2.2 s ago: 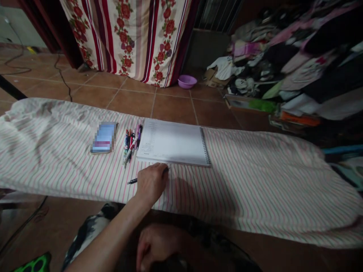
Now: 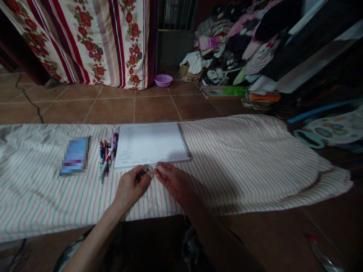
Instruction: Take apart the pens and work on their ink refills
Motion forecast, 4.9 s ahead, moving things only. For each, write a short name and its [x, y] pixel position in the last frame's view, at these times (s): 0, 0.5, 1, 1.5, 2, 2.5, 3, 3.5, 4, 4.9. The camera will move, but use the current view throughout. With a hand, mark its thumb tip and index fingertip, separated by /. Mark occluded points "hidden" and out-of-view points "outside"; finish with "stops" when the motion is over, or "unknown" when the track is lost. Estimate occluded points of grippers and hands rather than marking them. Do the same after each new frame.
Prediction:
black pen barrel: [140, 175] [142, 173] [143, 172] [143, 175] [143, 174] [143, 174] [144, 174] [144, 174] [146, 176] [142, 182]
left hand: [150, 173]/[149, 174] [150, 171]/[151, 171] [152, 171]/[153, 168] [153, 172]/[155, 168] [155, 172]/[154, 169] [153, 173]/[153, 171] [153, 173]/[153, 172] [153, 172]/[153, 170] [153, 174]/[155, 172] [154, 180]/[158, 174]
right hand: [159, 167]/[161, 165] [161, 167]/[162, 166] [160, 167]/[161, 166] [158, 168]/[159, 166] [158, 167]/[159, 166] [156, 169]/[157, 167] [157, 169]/[158, 167] [158, 169]/[157, 168] [165, 169]/[163, 171] [161, 178]/[160, 176]

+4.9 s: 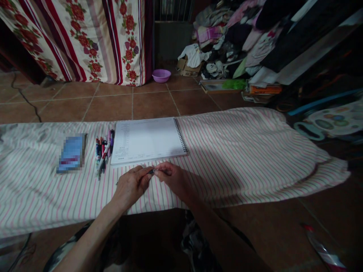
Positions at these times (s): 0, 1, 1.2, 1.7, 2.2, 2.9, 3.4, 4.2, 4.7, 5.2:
black pen barrel: [138, 177] [134, 176] [133, 176] [131, 177] [128, 177] [121, 177] [121, 178] [119, 178] [122, 178] [129, 176]
left hand: [150, 175]/[154, 168] [147, 175]/[149, 172] [146, 174]/[147, 172] [145, 174]/[148, 169] [143, 174]/[146, 169] [135, 175]/[138, 170] [134, 175]/[137, 169] [134, 175]/[137, 169] [136, 174]/[139, 169] [137, 174]/[142, 169]
right hand: [157, 172]/[156, 171] [159, 170]/[158, 170] [161, 169]/[159, 169] [162, 167]/[160, 169] [163, 166]/[162, 169] [166, 163]/[166, 169] [168, 161]/[167, 167] [168, 162]/[168, 168] [169, 164]/[169, 167] [170, 162]/[169, 163]

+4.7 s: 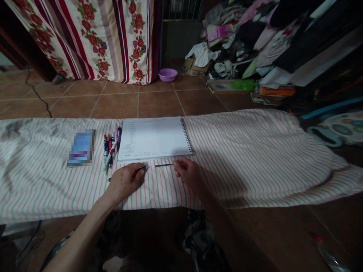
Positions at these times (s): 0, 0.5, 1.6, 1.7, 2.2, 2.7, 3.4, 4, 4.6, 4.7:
black pen barrel: [128, 174] [135, 172] [136, 174] [136, 174] [136, 176] [139, 168] [131, 174] [127, 175] [126, 173] [125, 172]
left hand: [142, 171]/[145, 166] [143, 171]/[147, 166] [145, 173]/[150, 171] [145, 174]/[150, 171] [144, 178]/[151, 164] [149, 182]/[149, 187] [143, 175]/[142, 172] [138, 176]/[136, 173] [136, 174]/[135, 171] [136, 174]/[134, 172]
right hand: [175, 163]/[174, 166] [176, 161]/[174, 162] [152, 173]/[150, 171] [152, 173]/[150, 171] [151, 174]/[148, 171] [155, 168]/[152, 170] [148, 173]/[149, 177] [147, 175]/[146, 173] stops

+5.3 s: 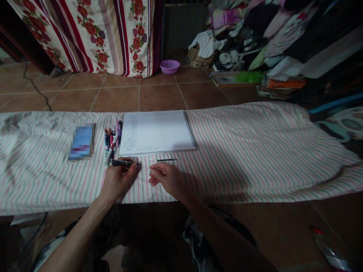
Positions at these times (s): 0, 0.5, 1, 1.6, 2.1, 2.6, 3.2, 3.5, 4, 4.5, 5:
black pen barrel: [124, 164] [124, 166] [124, 167] [131, 166] [133, 161] [133, 162] [127, 164] [127, 167] [128, 166] [128, 162] [128, 163]
left hand: [137, 166]/[134, 164] [137, 168]/[134, 166] [140, 168]/[136, 167] [146, 169]/[143, 166] [139, 162]/[137, 160] [140, 163]/[137, 161] [136, 165]/[134, 163] [139, 168]/[136, 167] [138, 167]/[136, 165] [134, 160]/[131, 163] [135, 160]/[134, 162]

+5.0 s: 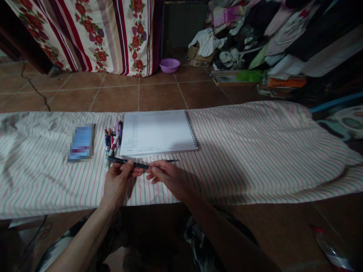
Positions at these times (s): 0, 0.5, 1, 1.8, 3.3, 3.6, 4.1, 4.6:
right hand: [151, 168]/[150, 167] [150, 170]/[150, 167] [149, 170]/[149, 166] [151, 169]/[150, 167] [170, 159]/[167, 158] [173, 160]/[170, 158] [177, 162]/[174, 157] [172, 162]/[170, 158]

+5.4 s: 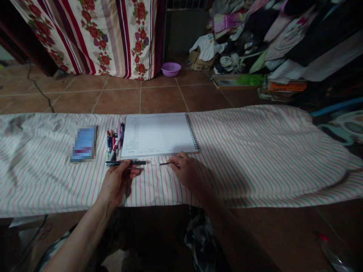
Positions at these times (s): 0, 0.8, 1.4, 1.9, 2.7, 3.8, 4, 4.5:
black pen barrel: [126, 163] [127, 163] [128, 163] [128, 163] [128, 164] [131, 164] [131, 164] [134, 163]
left hand: [131, 163]/[133, 163] [131, 163]/[135, 163] [131, 163]/[135, 163] [132, 162]/[136, 163] [132, 163]/[136, 163] [135, 162]/[138, 164] [136, 163]/[138, 164] [139, 163]/[142, 165]

